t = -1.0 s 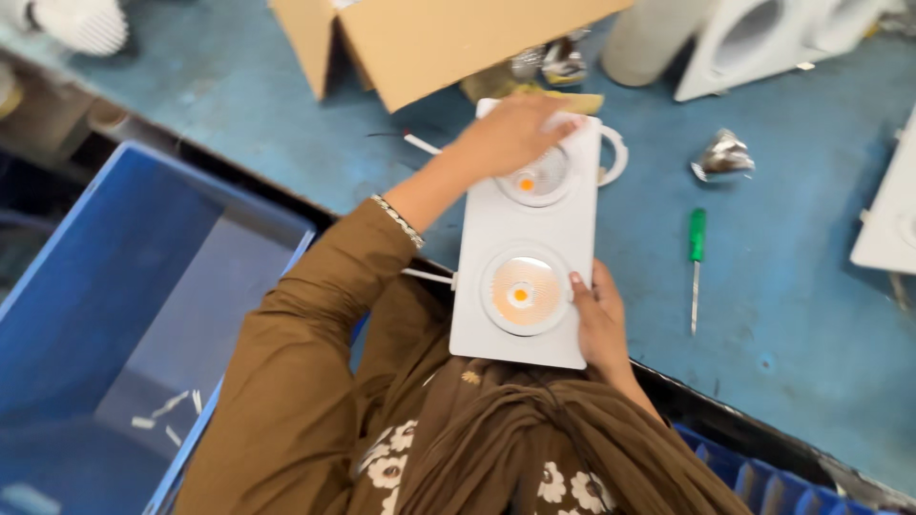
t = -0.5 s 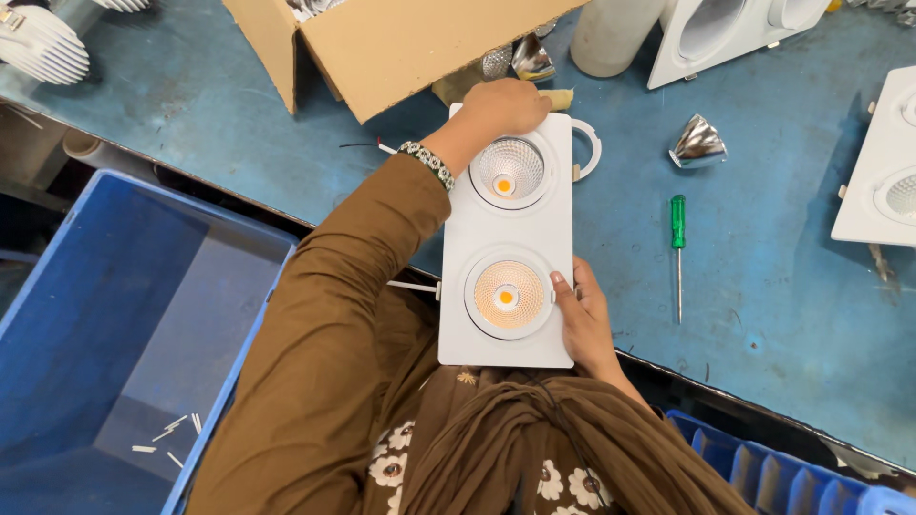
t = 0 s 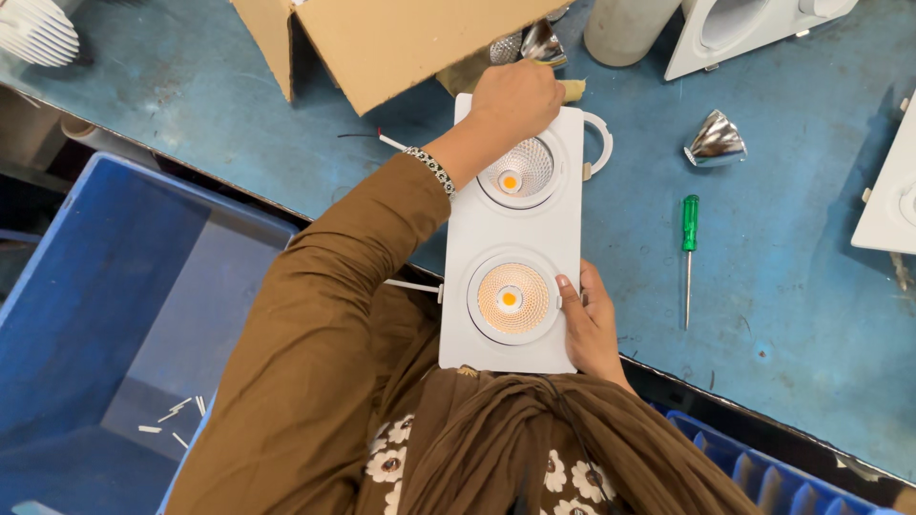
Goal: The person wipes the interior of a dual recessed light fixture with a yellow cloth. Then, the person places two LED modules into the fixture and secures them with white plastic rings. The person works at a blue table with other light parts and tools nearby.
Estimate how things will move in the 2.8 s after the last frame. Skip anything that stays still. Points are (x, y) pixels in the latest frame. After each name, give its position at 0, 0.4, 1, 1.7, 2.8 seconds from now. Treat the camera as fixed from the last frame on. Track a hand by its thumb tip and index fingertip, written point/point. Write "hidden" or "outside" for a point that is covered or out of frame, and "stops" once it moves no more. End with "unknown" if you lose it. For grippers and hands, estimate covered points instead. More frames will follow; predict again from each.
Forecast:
left hand: (547, 94)/(540, 102) (571, 96)/(547, 106) (575, 97)/(546, 117) (613, 170)/(585, 63) (472, 273)/(465, 231)
right hand: (563, 280)/(557, 260) (560, 278)/(555, 258) (553, 273)/(550, 253) (552, 272)/(548, 254) (527, 297)/(550, 250)

